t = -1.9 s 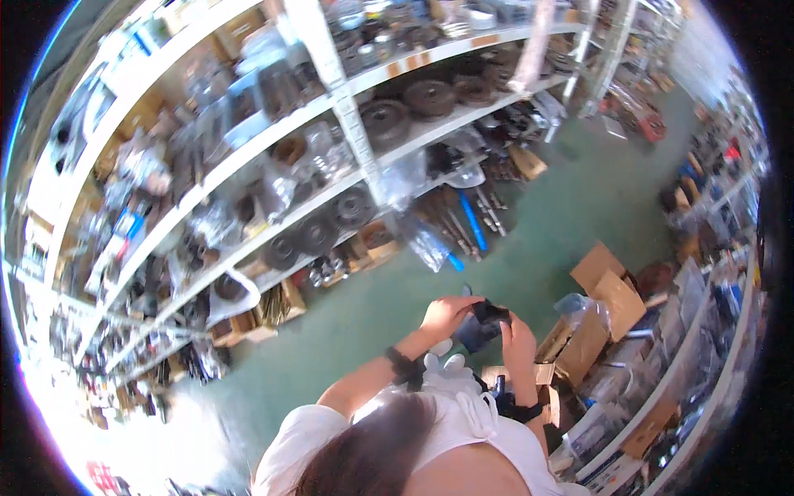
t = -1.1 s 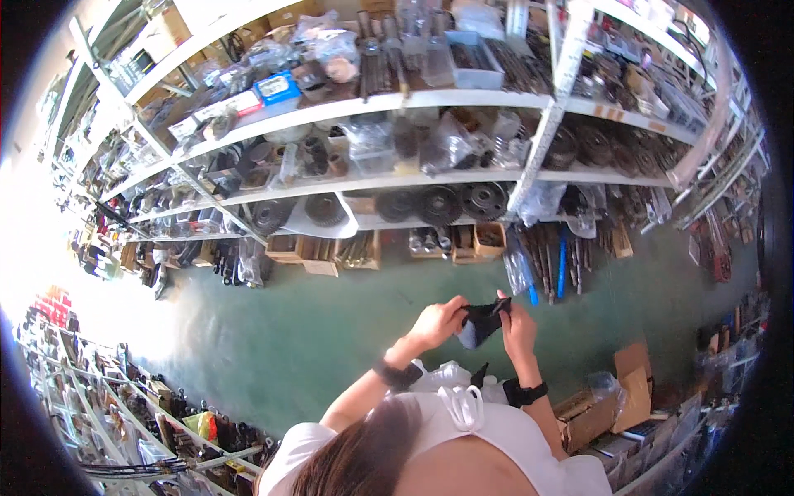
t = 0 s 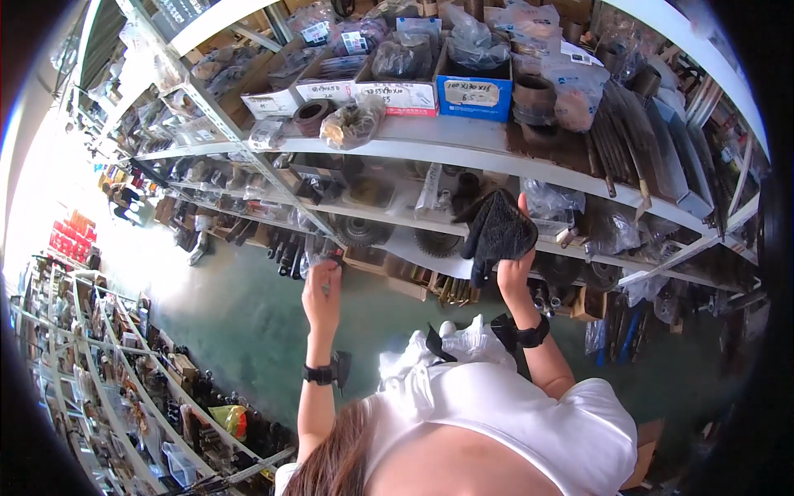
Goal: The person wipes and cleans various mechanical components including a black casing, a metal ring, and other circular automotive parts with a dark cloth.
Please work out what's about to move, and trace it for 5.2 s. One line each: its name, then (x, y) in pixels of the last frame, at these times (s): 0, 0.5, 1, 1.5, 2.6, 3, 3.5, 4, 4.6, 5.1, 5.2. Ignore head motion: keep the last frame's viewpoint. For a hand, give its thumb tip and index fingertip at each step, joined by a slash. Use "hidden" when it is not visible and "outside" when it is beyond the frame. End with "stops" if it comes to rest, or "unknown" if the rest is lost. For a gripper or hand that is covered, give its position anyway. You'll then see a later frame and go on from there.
dark cloth: (499, 231) (527, 178) (483, 168) (484, 167) (385, 163) (391, 166) (489, 175) (440, 166) (446, 160) (435, 162) (414, 160)
clear bag of parts with tan label: (354, 122) (375, 129) (375, 135) (322, 124) (308, 107) stops
left hand: (337, 276)/(333, 270) (382, 149)/(356, 112) (386, 157)/(369, 125) (337, 148)/(310, 112) (359, 212)/(347, 187) (386, 219)/(376, 189) (445, 201)/(450, 177) (390, 114)/(393, 93) (394, 107)/(401, 83) (390, 216)/(376, 183) (388, 212)/(368, 181)
right hand: (504, 231)/(514, 203) (492, 160)/(496, 143) (442, 163)/(446, 145) (442, 166)/(444, 146) (349, 172)/(352, 146) (358, 159)/(362, 141) (467, 172)/(468, 148) (410, 165)/(407, 134) (414, 160)/(418, 132) (384, 157)/(387, 134) (361, 163)/(362, 138)

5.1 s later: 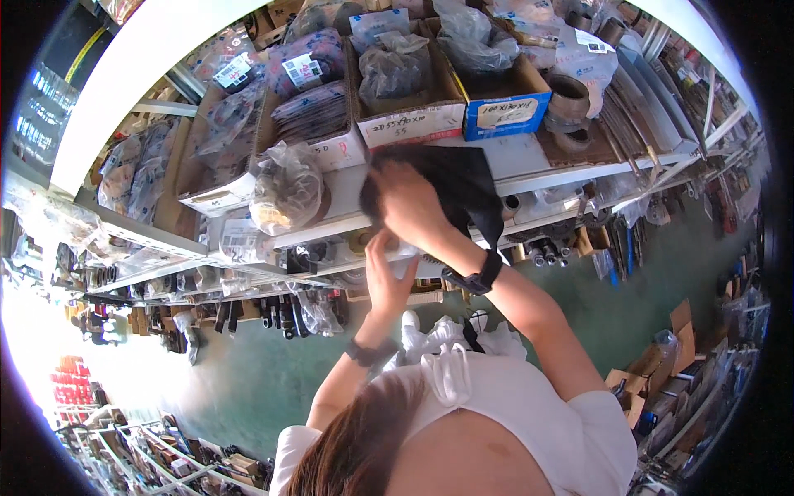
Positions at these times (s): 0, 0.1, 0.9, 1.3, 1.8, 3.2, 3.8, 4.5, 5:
dark cloth: (447, 188) (422, 194) (463, 185) (448, 198) (457, 192) (471, 199) (477, 193) (488, 184) (419, 196)
left hand: (413, 262)/(384, 233) (406, 257)/(370, 232) (430, 234)/(420, 216) (438, 254)/(429, 236) (428, 234)/(419, 221) (431, 239)/(425, 236) (443, 230)/(441, 233) (454, 230)/(449, 232) (388, 255)/(385, 242)
right hand: (384, 202)/(377, 174) (361, 219)/(349, 189) (409, 194)/(402, 165) (419, 217)/(414, 184) (412, 191)/(401, 176) (430, 199)/(424, 165) (445, 186)/(449, 158) (465, 193)/(464, 159) (370, 226)/(368, 189)

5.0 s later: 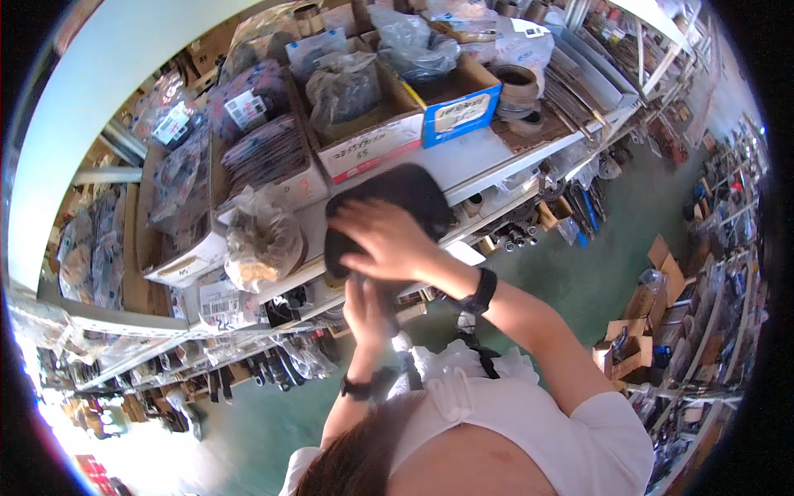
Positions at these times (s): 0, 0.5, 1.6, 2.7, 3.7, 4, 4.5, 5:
dark cloth: (391, 216) (450, 198) (399, 216) (483, 180) (457, 189) (373, 223) (460, 190) (458, 239)
left hand: (373, 283)/(365, 271) (430, 245)/(423, 243) (384, 280)/(380, 269) (446, 242)/(440, 230) (430, 257)/(423, 252) (359, 301)/(349, 287) (440, 262)/(431, 266) (459, 299)/(438, 279)
right hand: (349, 259)/(338, 222) (427, 205)/(421, 173) (375, 251)/(364, 211) (437, 197)/(435, 167) (406, 207)/(405, 175) (315, 266)/(309, 233) (433, 213)/(422, 188) (458, 232)/(446, 210)

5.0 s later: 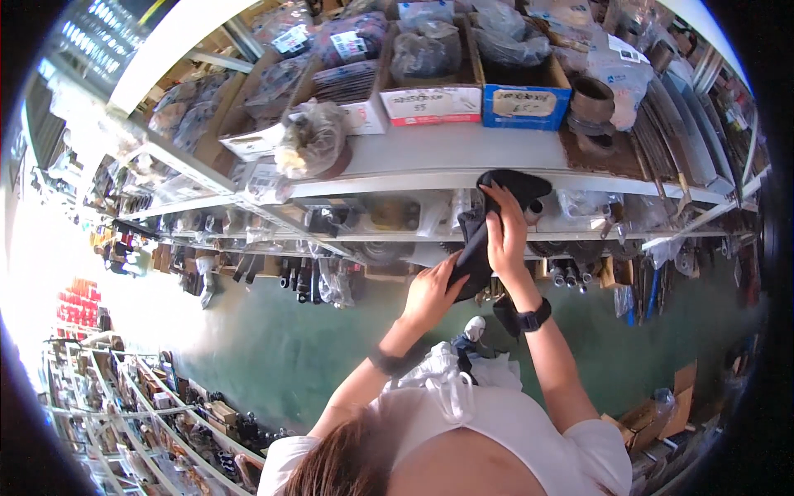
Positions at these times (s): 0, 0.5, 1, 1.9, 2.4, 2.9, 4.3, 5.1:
dark cloth: (490, 223) (395, 269) (333, 283) (241, 255) (245, 229) (254, 227) (258, 233) (289, 216)
clear bag of parts with tan label: (311, 139) (311, 139) (311, 139) (311, 139) (311, 139) (349, 141) (357, 136) (368, 155)
stack of brown rings: (334, 159) (334, 159) (334, 159) (334, 159) (345, 158) (354, 158) hidden (400, 143)
left hand: (467, 281)/(458, 253) (367, 313)/(353, 293) (320, 312)/(310, 302) (239, 265)/(224, 263) (247, 241)/(233, 240) (252, 236)/(247, 232) (258, 242)/(248, 235) (285, 220)/(272, 209)
right hand: (490, 214)/(487, 189) (404, 295)/(434, 249) (328, 313)/(333, 275) (309, 252)/(293, 227) (357, 181)/(394, 137) (375, 178)/(412, 142) (354, 173)/(385, 144) (416, 168)/(436, 124)

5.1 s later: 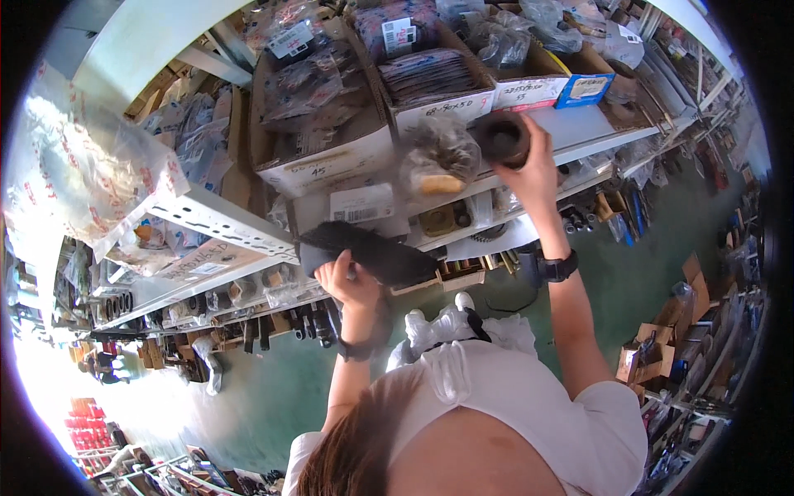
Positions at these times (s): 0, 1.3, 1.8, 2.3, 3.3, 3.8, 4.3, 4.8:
dark cloth: (363, 254) (344, 254) stops
clear bag of parts with tan label: (438, 157) (438, 157) (438, 157) (438, 157) (438, 157) (438, 157) (440, 162) (550, 106)
stack of brown rings: (501, 138) (526, 127) (527, 128) (521, 132) (518, 128) (537, 125) (530, 134) (530, 134)
left hand: (355, 261)/(339, 252) (328, 258)/(302, 251) (327, 255)/(302, 248) (327, 256)/(303, 248) (327, 256)/(304, 247) (329, 259)/(309, 245) stops
right hand: (499, 161)/(525, 115) (513, 145)/(541, 112) (523, 136)/(543, 108) (509, 152)/(539, 110) (500, 156)/(534, 109) (521, 146)/(567, 104) (441, 198)/(445, 167) (543, 128)/(558, 102)

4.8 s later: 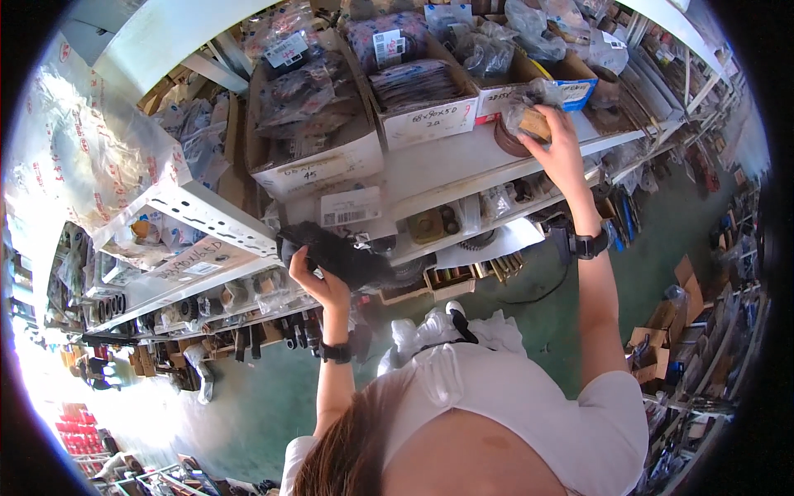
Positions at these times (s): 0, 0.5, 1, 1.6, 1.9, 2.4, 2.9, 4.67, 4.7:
dark cloth: (335, 255) (332, 258) (324, 266) (349, 230) (347, 236) (343, 227) (321, 226) (362, 219) (365, 217)
small clear packet with barcode label: (352, 207) (352, 207) (377, 215) (419, 82) stops
left hand: (318, 260)/(299, 249) (317, 260)/(297, 254) (306, 273)/(284, 268) (352, 223)/(343, 197) (341, 230)/(329, 204) (354, 218)/(347, 201) (355, 229)/(339, 207) (393, 214)/(376, 182) (399, 210)/(381, 179)
right hand: (525, 134)/(539, 108) (427, 224)/(416, 167) (416, 209)/(392, 192) (435, 95)/(428, 72) (423, 128)/(424, 95) (360, 190)/(359, 183) (362, 243)/(354, 210) (440, 219)/(423, 196) (449, 214)/(434, 191)

